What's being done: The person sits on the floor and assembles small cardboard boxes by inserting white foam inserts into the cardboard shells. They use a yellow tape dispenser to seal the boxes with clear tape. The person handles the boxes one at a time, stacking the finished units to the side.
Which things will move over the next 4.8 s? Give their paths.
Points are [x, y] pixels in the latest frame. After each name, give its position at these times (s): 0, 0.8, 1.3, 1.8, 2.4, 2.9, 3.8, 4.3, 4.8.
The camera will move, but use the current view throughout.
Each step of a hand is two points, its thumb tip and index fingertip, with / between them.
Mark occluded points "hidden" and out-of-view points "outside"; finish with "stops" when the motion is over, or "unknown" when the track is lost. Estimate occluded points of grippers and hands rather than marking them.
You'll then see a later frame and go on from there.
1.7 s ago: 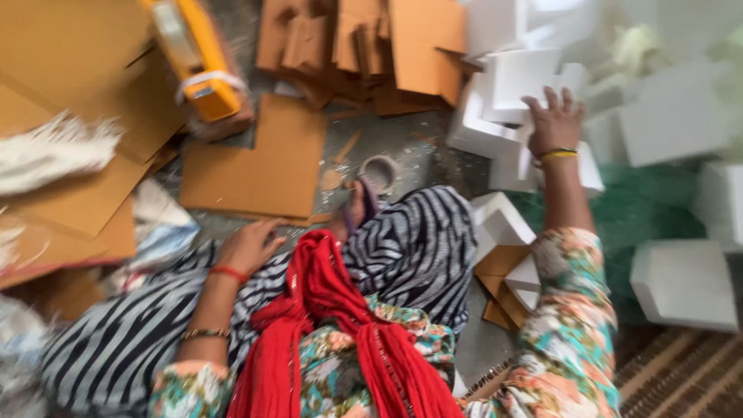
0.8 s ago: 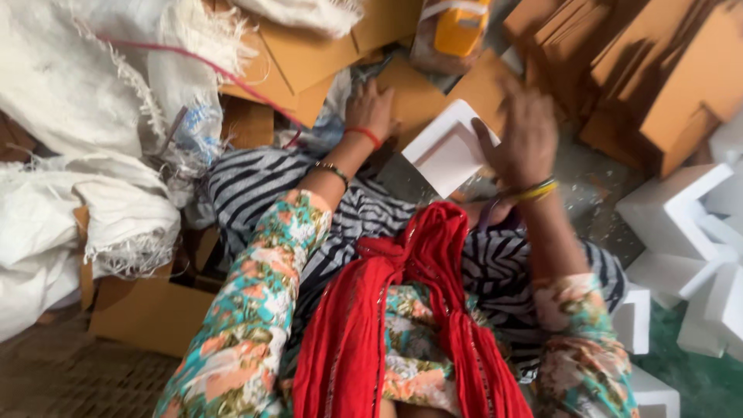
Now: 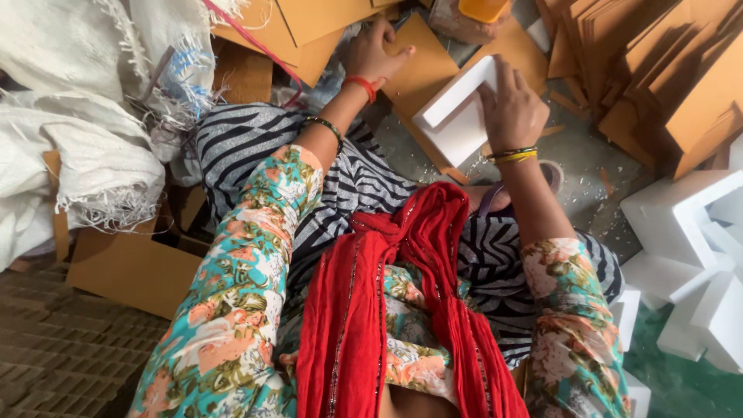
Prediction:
white foam corner insert: [457, 114] [451, 109] [429, 139] [462, 65] [449, 65] [470, 78] [467, 90] [441, 43] [441, 33]
small L-shaped cardboard liner: hidden outside [464, 88] [464, 114] [478, 96] [458, 108] [445, 120] [437, 91] [425, 76]
large L-shaped cardboard shell: [427, 79] [427, 79] [427, 79] [427, 79] [427, 79] [427, 79] [510, 50] [415, 37] [405, 31]
left hand: [411, 50]/[391, 38] [424, 100]/[437, 53] [416, 85]/[418, 72] [415, 89]/[419, 76] [440, 67]/[449, 46] [444, 69]/[455, 46] [427, 101]/[442, 55] [421, 66]/[418, 20] [411, 38]/[435, 16]
right hand: [480, 85]/[499, 56] [668, 78]/[721, 76] [451, 149]/[444, 92] [457, 167]/[445, 124] [441, 144]/[432, 106] [433, 157]/[443, 112] [607, 51]/[568, 49] [481, 34]/[477, 57] outside

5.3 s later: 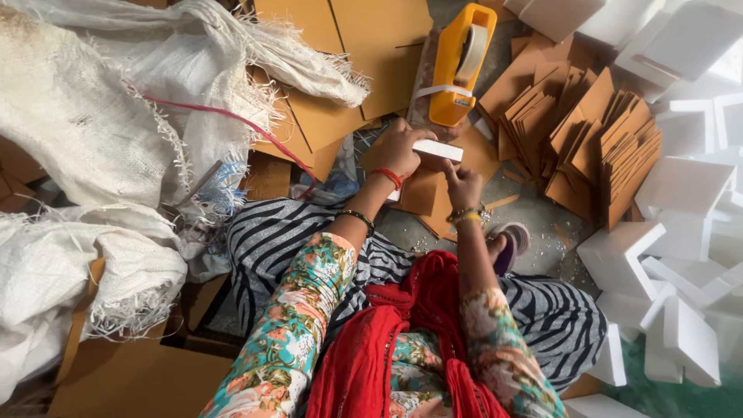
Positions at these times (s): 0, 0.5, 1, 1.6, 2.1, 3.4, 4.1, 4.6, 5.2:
white foam corner insert: [435, 151] [436, 152] [439, 179] [429, 141] [441, 145] [450, 156] [429, 138] [448, 137] [450, 140]
small L-shaped cardboard liner: [423, 183] [423, 186] [421, 193] [436, 169] [433, 159] [426, 182] [430, 165] [427, 172] [426, 175]
large L-shaped cardboard shell: [381, 153] [387, 150] [432, 154] [397, 155] [382, 146] [430, 139] [392, 166] hidden hidden
left hand: [412, 152]/[433, 139] [413, 152]/[435, 139] [419, 170]/[444, 169] [402, 133]/[403, 123] [428, 150]/[437, 131] [435, 146]/[449, 142] [424, 134]/[419, 118] [437, 143]/[446, 125] [433, 145]/[448, 128]
right hand: [444, 165]/[446, 175] [458, 112]/[450, 119] [450, 161]/[444, 155] [456, 159]/[467, 139] [488, 83]/[487, 79] [450, 149]/[443, 138] [448, 144]/[458, 122] [477, 64]/[473, 73] [442, 159]/[461, 160]

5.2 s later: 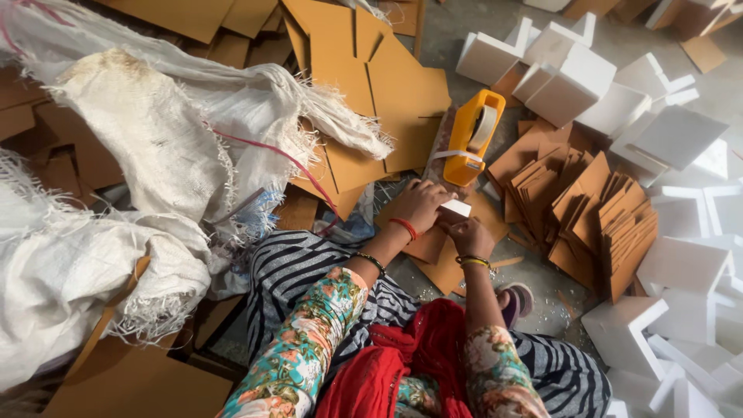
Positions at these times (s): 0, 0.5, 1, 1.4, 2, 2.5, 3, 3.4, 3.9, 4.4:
white foam corner insert: [455, 208] [457, 213] [461, 238] [432, 219] hidden hidden hidden [469, 226] [441, 273] hidden
small L-shaped cardboard liner: [432, 238] [431, 242] [440, 256] [415, 235] hidden hidden hidden hidden hidden hidden
large L-shaped cardboard shell: hidden hidden [459, 215] [457, 237] [451, 224] [462, 225] [464, 236] [465, 265] [452, 318] hidden
left hand: [440, 210]/[454, 195] [440, 209]/[455, 201] [451, 233]/[467, 227] [429, 201]/[407, 164] [438, 199]/[435, 184] [468, 197]/[458, 181] [469, 216]/[456, 189] [473, 264]/[484, 219] [425, 331]/[467, 278] [440, 304]/[445, 280]
right hand: [447, 225]/[465, 228] [460, 185]/[458, 187] [481, 219]/[469, 210] [475, 216]/[467, 203] [478, 145]/[484, 149] [469, 210]/[496, 195] [468, 177]/[470, 178] [494, 235]/[487, 225] [466, 274]/[455, 269] outside

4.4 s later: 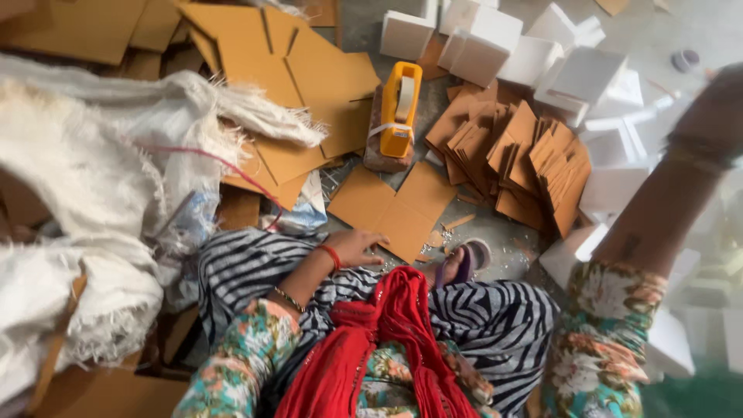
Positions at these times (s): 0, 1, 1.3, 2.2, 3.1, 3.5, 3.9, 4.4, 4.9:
white foam corner insert: hidden [562, 214] [412, 198] [388, 220] [377, 216] [382, 214] [385, 188] [385, 180] [386, 194]
small L-shaped cardboard liner: hidden hidden hidden hidden [576, 175] [492, 183] [357, 196] [383, 191] [377, 223]
left hand: [381, 264]/[384, 241] [348, 214]/[346, 197] [341, 217]/[333, 196] [366, 193]/[367, 186] [356, 210]/[362, 181] [360, 205]/[365, 177] [361, 196]/[361, 169] [358, 193]/[358, 175] [356, 193]/[362, 180]
right hand: [703, 83]/[722, 68] [593, 221]/[603, 210] [439, 192]/[456, 183] [408, 216]/[414, 192] [552, 178]/[566, 185] [550, 163]/[557, 164] [402, 241]/[365, 220] [369, 220]/[348, 196] [385, 250]/[368, 231]

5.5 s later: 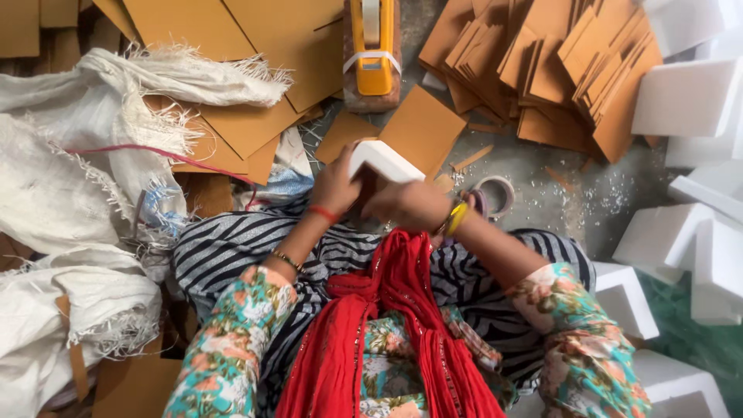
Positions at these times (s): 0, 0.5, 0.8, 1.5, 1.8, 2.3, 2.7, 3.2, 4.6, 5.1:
white foam corner insert: [383, 163] [381, 156] [374, 142] [365, 126] [361, 121] [368, 121] [357, 121] [389, 152] [364, 119] [372, 124]
small L-shaped cardboard liner: [369, 186] [378, 184] [377, 173] [363, 164] [359, 159] [365, 160] [359, 160] [376, 173] [362, 158] [367, 161]
large L-shaped cardboard shell: [412, 134] [409, 121] [365, 128] hidden hidden hidden hidden [352, 129] hidden hidden
left hand: [358, 178]/[355, 140] [355, 170]/[348, 135] [356, 163]/[339, 131] [342, 142]/[349, 113] [338, 140]/[344, 112] [339, 137]/[346, 110] [339, 139]/[345, 112] [344, 151]/[355, 134] [360, 127]/[359, 106] [357, 133]/[368, 112]
right hand: [391, 210]/[377, 204] [450, 116]/[436, 119] [392, 143]/[399, 145] [403, 73]/[400, 80] [394, 47]/[399, 69] [383, 138]/[401, 141] [381, 85]/[380, 87] [406, 121]/[399, 115] [388, 137]/[390, 146] [375, 95]/[382, 93]

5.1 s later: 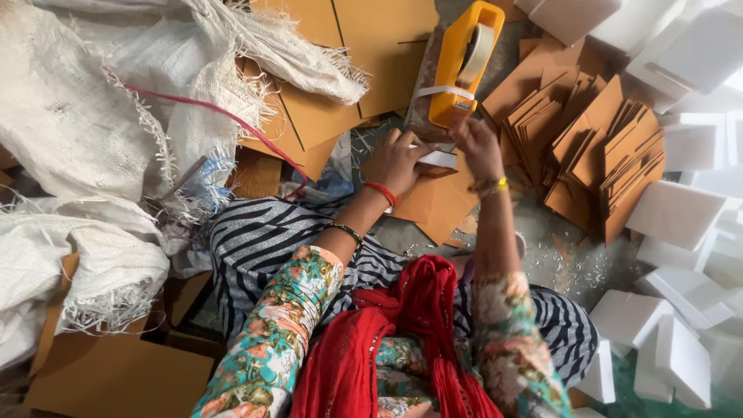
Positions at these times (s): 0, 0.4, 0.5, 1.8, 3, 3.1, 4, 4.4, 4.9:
white foam corner insert: [437, 159] [441, 164] [442, 177] [426, 133] [444, 157] [445, 166] hidden hidden hidden
small L-shaped cardboard liner: [420, 192] [421, 192] [420, 195] [407, 168] [421, 182] [420, 183] hidden hidden hidden
large L-shaped cardboard shell: hidden [401, 139] [427, 149] hidden hidden [434, 141] [431, 150] [433, 157] [437, 166]
left hand: [417, 162]/[437, 147] [424, 159]/[440, 156] [423, 167]/[447, 167] [414, 136]/[421, 120] [422, 151]/[441, 146] [429, 156]/[447, 152] [411, 117]/[406, 101] [424, 121]/[424, 112] [442, 131]/[428, 112]
right hand: [449, 133]/[451, 131] [448, 147]/[450, 146] [449, 166]/[446, 154] [464, 66]/[471, 80] [454, 144]/[447, 143] [450, 150]/[446, 151] [494, 82]/[489, 72] [461, 100]/[461, 100] [440, 136]/[459, 114]

